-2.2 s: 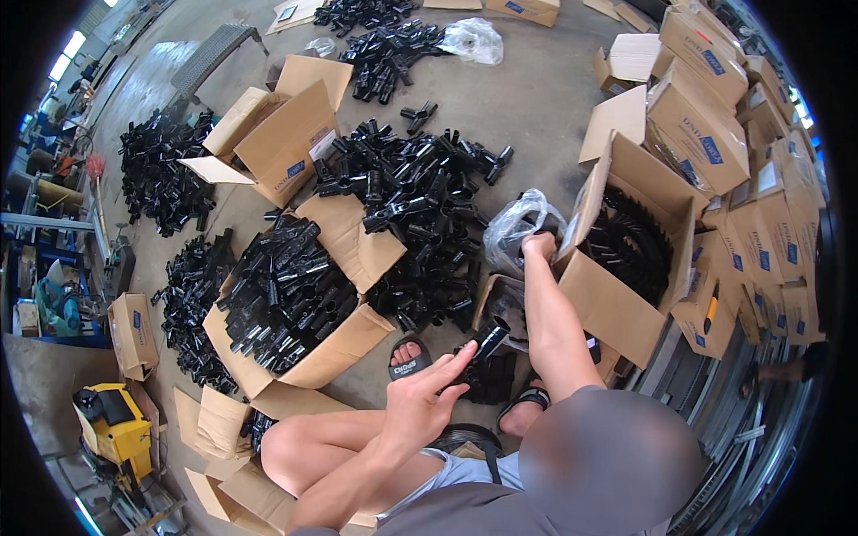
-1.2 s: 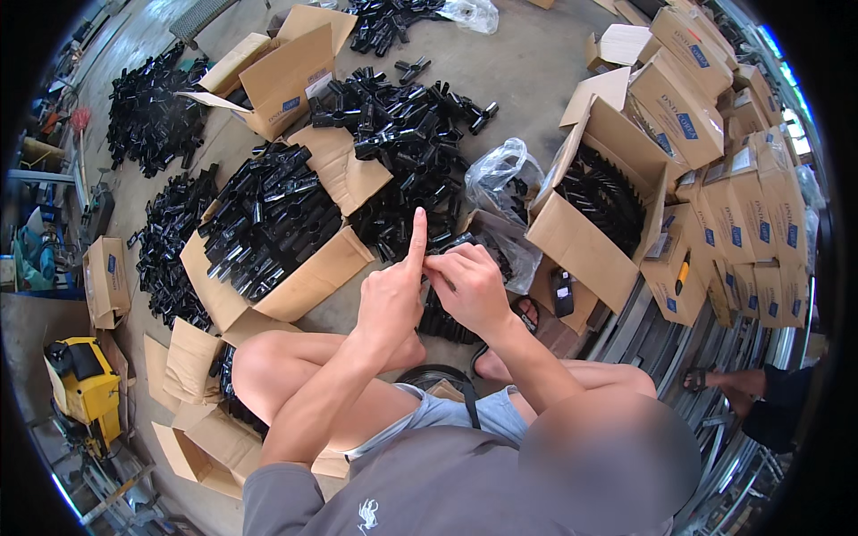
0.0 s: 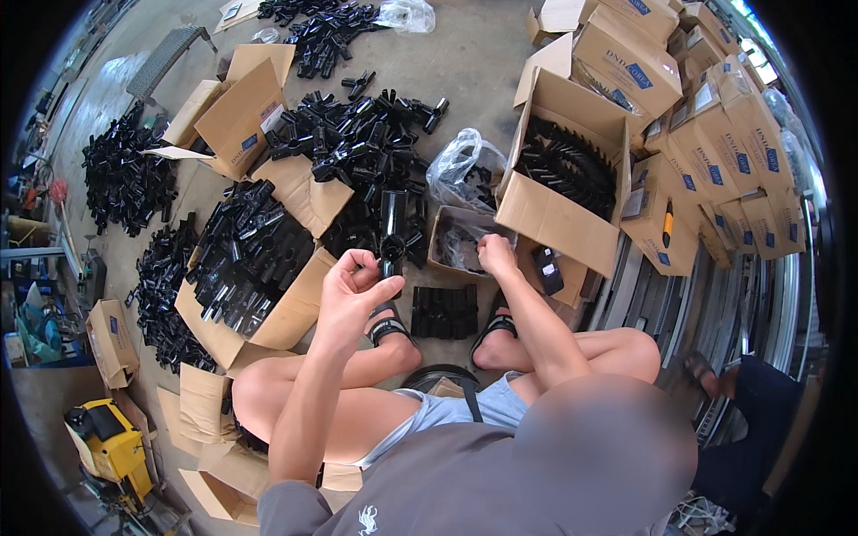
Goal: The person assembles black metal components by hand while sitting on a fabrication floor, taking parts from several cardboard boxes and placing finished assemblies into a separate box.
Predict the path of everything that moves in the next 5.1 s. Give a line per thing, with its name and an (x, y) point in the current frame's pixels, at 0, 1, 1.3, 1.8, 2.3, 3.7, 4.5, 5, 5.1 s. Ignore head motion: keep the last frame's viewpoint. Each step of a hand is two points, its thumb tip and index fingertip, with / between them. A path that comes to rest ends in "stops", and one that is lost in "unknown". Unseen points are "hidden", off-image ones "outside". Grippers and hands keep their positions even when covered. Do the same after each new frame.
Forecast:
black metal pipe joint: (391, 239) (385, 232) (377, 236) (382, 239) (391, 237) (402, 251) (192, 368) (272, 460) (276, 464)
small dark bolt: hidden (446, 229) (402, 257) (403, 260) hidden hidden hidden hidden hidden
left hand: (395, 281)/(373, 269) (400, 278)/(386, 253) (394, 280)/(368, 265) (401, 287)/(371, 273) (406, 291)/(374, 276) (415, 297)/(386, 282) (220, 411)/(206, 341) (271, 478)/(260, 464) (274, 481)/(265, 468)
right hand: (482, 245)/(480, 243) (452, 239)/(454, 227) (407, 267)/(406, 249) (411, 273)/(408, 256) (414, 270)/(416, 262) (409, 273)/(427, 273) (480, 238)/(473, 263) (461, 254)/(457, 269) (458, 258)/(454, 271)

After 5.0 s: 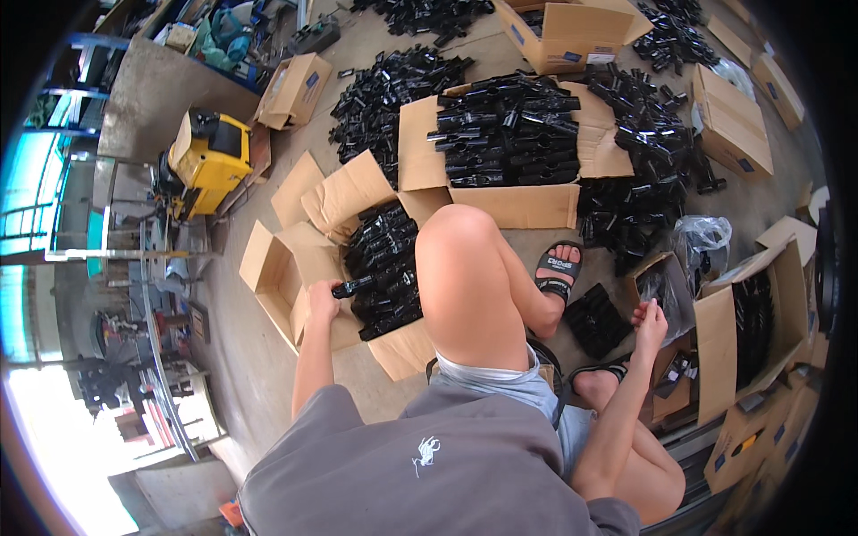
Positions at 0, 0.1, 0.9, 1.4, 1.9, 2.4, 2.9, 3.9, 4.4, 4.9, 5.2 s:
black metal clamp piece: hidden hidden hidden hidden hidden hidden (609, 304) (655, 291) (654, 301) (664, 295) (668, 303)
left hand: (338, 298)/(341, 281) (336, 302)/(341, 286) (330, 313)/(339, 299) (365, 314)/(364, 287) (368, 323)/(376, 289) (378, 271)/(370, 246) (534, 238)/(533, 198) (636, 307)/(639, 281) (633, 322)/(635, 298) (645, 331)/(648, 317) (643, 335)/(648, 313)
right hand: (653, 299)/(640, 305) (649, 298)/(637, 304) (642, 310)/(633, 314) (642, 308)/(634, 311) (644, 321)/(638, 327) (580, 296)/(605, 294) (601, 307)/(623, 299) (660, 290)/(665, 289) (662, 295)/(666, 289) (667, 298)/(669, 292) (668, 303)/(676, 292)

